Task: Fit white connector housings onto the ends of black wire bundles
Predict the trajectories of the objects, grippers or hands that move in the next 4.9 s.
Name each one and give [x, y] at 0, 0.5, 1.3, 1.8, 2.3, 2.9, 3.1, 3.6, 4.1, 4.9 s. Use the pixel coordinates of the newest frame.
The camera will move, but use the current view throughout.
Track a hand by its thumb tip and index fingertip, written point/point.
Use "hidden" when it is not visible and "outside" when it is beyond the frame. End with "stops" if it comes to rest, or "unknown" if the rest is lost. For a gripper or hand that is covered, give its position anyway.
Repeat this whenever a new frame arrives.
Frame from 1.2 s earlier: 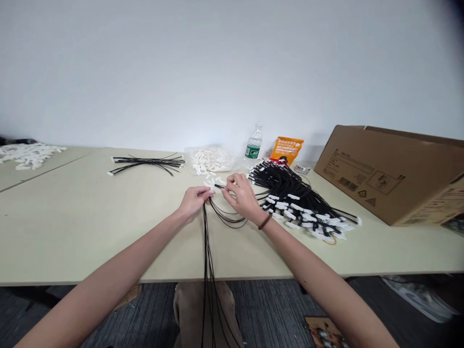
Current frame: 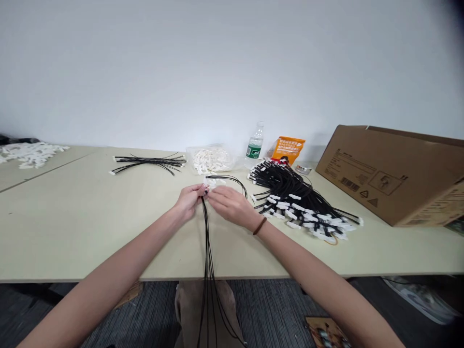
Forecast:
left hand: [212, 185]/[210, 186] [218, 191]/[218, 190] [218, 190]/[217, 191] [211, 185]/[211, 185] [213, 186]/[213, 187] [214, 186]/[214, 187] [214, 186]/[214, 187] [214, 186]/[213, 187] [218, 189]/[218, 192] [219, 190]/[218, 193]
right hand: [216, 203]/[207, 203] [217, 200]/[214, 200] [215, 202]/[211, 202] [252, 165]/[249, 165] [229, 188]/[227, 189] [228, 189]/[225, 190] [228, 188]/[225, 190] [228, 188]/[225, 190] [223, 191]/[220, 194] [223, 193]/[221, 197]

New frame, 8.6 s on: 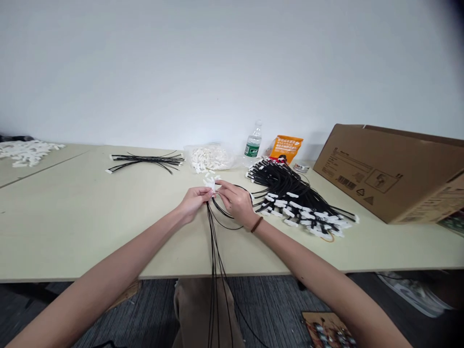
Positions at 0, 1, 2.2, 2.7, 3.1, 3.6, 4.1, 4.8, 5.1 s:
left hand: [217, 192]/[216, 196] [215, 190]/[215, 192] [216, 191]/[216, 194] [216, 191]/[216, 194] [217, 193]/[216, 195] [217, 191]/[217, 194] [211, 187]/[211, 187] stops
right hand: [221, 194]/[216, 197] [222, 194]/[219, 196] [221, 194]/[218, 197] [221, 194]/[218, 197] [221, 194]/[217, 198] [221, 193]/[215, 195] [211, 207]/[206, 207] [211, 205]/[207, 205] [213, 198]/[207, 197]

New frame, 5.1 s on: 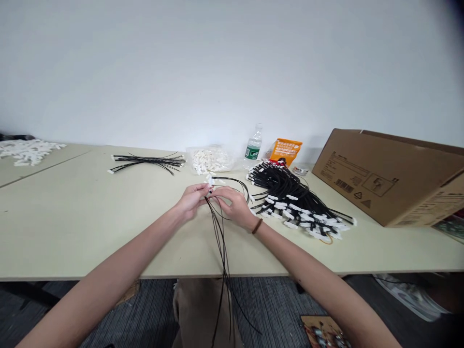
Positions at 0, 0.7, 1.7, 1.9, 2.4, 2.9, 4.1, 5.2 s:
right hand: [216, 197]/[209, 196] [277, 156]/[276, 159] [271, 158]/[269, 160] [239, 173]/[238, 177] [226, 189]/[226, 195] [226, 189]/[226, 195] [222, 193]/[223, 199] [214, 204]/[212, 204]

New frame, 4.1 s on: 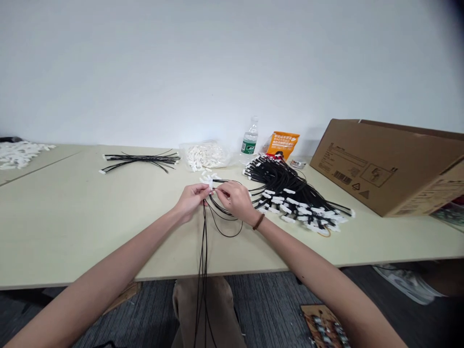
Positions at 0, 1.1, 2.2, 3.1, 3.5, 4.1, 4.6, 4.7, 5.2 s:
left hand: [216, 190]/[216, 192] [206, 186]/[207, 185] [209, 187]/[208, 187] [207, 187]/[208, 186] [205, 186]/[206, 184] [201, 182]/[202, 182] [204, 183]/[204, 183] stops
right hand: [217, 192]/[218, 199] [208, 204]/[207, 204] [209, 205]/[208, 206] [208, 203]/[209, 203] [210, 201]/[207, 201] [218, 188]/[211, 187] [261, 154]/[258, 145] [254, 158]/[249, 150] [220, 189]/[219, 190]

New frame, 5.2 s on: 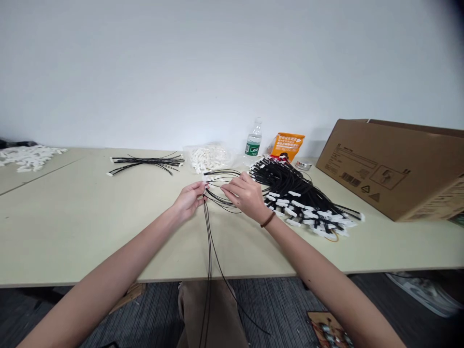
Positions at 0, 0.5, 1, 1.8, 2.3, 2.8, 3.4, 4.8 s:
left hand: [209, 185]/[209, 185] [210, 186]/[210, 186] [216, 189]/[215, 190] [218, 191]/[216, 193] [216, 189]/[215, 190] [212, 187]/[211, 188] stops
right hand: [223, 190]/[222, 190] [224, 189]/[222, 189] [221, 191]/[221, 194] [220, 193]/[222, 197] [219, 193]/[218, 192] [211, 208]/[212, 211] [232, 177]/[228, 179] [225, 189]/[227, 196]

